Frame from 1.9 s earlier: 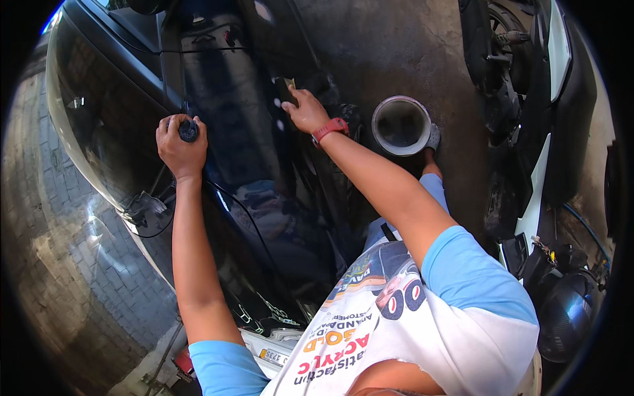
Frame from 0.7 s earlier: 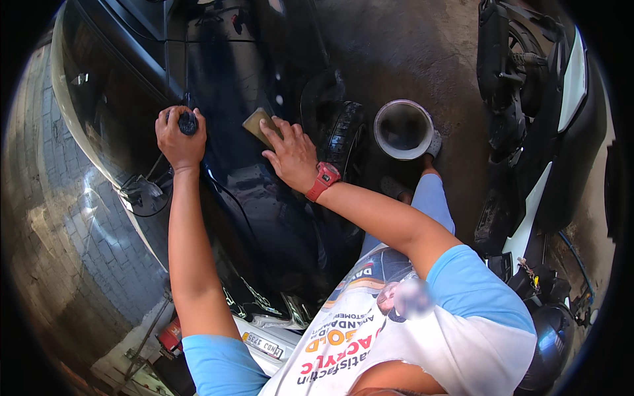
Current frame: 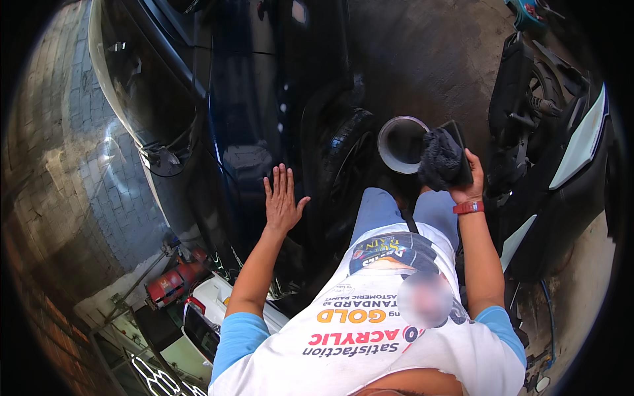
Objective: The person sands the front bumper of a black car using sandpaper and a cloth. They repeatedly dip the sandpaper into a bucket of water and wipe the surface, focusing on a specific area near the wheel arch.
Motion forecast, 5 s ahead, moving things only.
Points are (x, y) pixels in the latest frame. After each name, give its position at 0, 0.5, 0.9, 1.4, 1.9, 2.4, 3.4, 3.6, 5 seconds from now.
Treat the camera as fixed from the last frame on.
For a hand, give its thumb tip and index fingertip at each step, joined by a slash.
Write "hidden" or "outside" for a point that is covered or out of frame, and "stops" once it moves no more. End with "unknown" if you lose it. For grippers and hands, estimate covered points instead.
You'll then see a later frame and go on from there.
sanding block wrapped in yellow sandpaper: (457, 153) (489, 189) (469, 172) (472, 165) (477, 171) (428, 146) (285, 98) (280, 107) (301, 78)
dark grey cloth: (440, 159) (472, 193) (452, 176) (452, 167) (457, 175) (405, 153) (218, 99) stops
left hand: (310, 195)/(290, 167) (305, 99)/(293, 69) (301, 145)/(287, 111) (297, 194)/(280, 162) unknown
right hand: (468, 149)/(451, 145) (499, 191)/(485, 180) (483, 173)/(468, 164) (483, 164)/(467, 155) (486, 170)/(474, 164) (436, 144)/(421, 138) (276, 112)/(295, 95) (275, 126)/(285, 110) (292, 90)/(303, 82)

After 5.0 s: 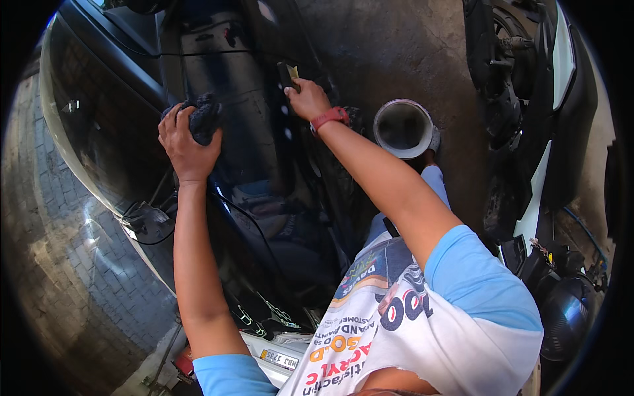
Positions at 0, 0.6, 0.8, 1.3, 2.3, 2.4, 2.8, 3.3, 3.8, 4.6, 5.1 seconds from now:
sanding block wrapped in yellow sandpaper: (289, 78) (284, 101) (289, 86) (279, 134) (289, 116) (284, 127) (276, 105) (290, 77) (283, 83) (283, 111) (279, 134)
right hand: (284, 93)/(292, 84) (283, 110)/(290, 98) (284, 103)/(291, 92) (284, 149)/(288, 126) (285, 132)/(294, 115) (285, 140)/(292, 121) (281, 111)/(288, 96) (284, 90)/(292, 82) (282, 97)/(291, 83) (284, 126)/(292, 105) (291, 141)/(290, 118)

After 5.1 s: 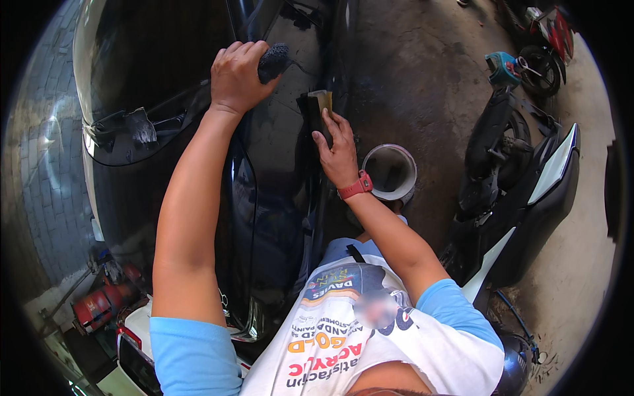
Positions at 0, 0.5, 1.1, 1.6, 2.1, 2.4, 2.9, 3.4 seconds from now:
sanding block wrapped in yellow sandpaper: (320, 114) (338, 90) (380, 141) (463, 188) (311, 139) (182, 90) (190, 89) (167, 108)
dark grey cloth: (270, 62) (271, 62) (278, 59) (363, 159) (356, 227) (312, 261) (271, 273) (249, 199)
left hand: (273, 69)/(265, 51) (277, 68)/(270, 49) (276, 70)/(274, 48) (372, 166)/(361, 158) (327, 214)/(353, 201) (290, 260)/(310, 242) (251, 281)/(265, 259) (263, 202)/(249, 196)
right hand: (319, 127)/(330, 107) (334, 100)/(342, 89) (369, 154)/(379, 139) (456, 192)/(454, 182) (338, 143)/(323, 110) (235, 73)/(211, 61) (230, 76)/(209, 63) (405, 156)/(412, 147)

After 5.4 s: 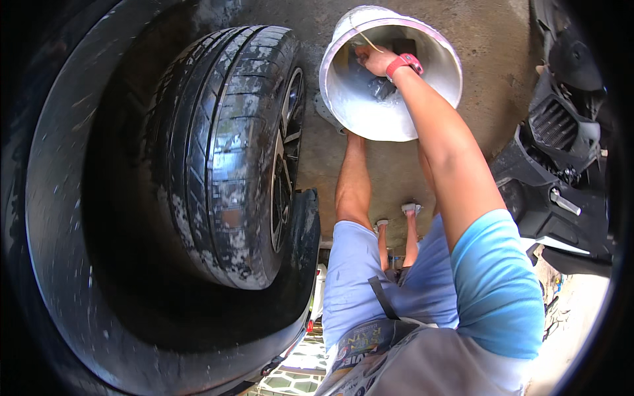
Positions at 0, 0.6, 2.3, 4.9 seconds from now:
bunch of folded black and yellow sandpaper: (380, 83) (382, 67) (373, 71) (456, 159)
right hand: (359, 59)/(357, 55) (391, 68)/(385, 64) (381, 70)/(378, 66) (493, 151)/(482, 135)

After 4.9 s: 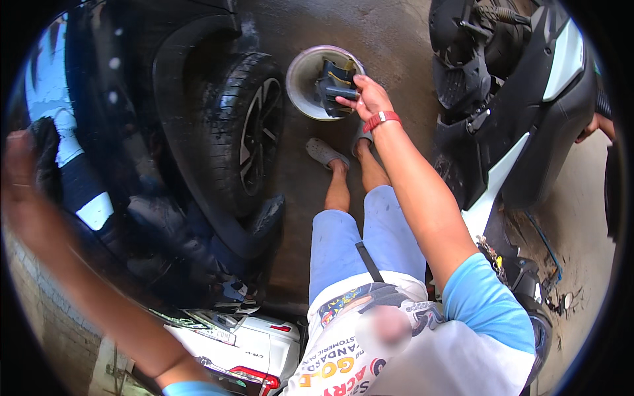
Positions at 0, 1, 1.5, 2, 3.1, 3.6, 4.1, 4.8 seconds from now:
dark grey cloth: (44, 158) (30, 193) stops
bunch of folded black and yellow sandpaper: (340, 89) (303, 104) (296, 105) (296, 101) (245, 88) (214, 90) (239, 97) (320, 126)
single black and yellow sandpaper piece: hidden hidden (315, 120) (315, 116) (303, 97) (272, 88) (309, 116) (352, 87)
right hand: (356, 75)/(350, 74) (320, 105)/(319, 109) (324, 119)/(324, 101) (312, 113)/(318, 96) (326, 101)/(323, 66) (287, 86)/(293, 64) (333, 107)/(328, 96) (355, 88)/(356, 98)

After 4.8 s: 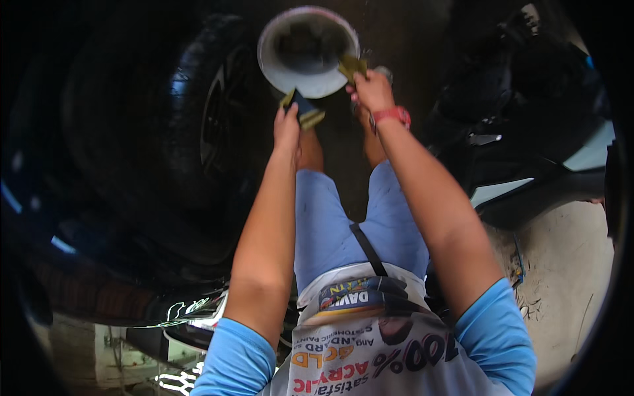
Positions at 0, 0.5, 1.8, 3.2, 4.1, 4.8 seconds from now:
bunch of folded black and yellow sandpaper: (303, 109) (295, 49) (308, 51) hidden hidden hidden
single black and yellow sandpaper piece: (352, 67) (318, 48) hidden hidden hidden hidden
left hand: (294, 103)/(293, 99) (299, 53)/(290, 48) (281, 53)/(287, 53) (245, 45)/(246, 47) unknown
right hand: (354, 70)/(353, 81) (324, 46)/(324, 34) (325, 53)/(320, 54) unknown

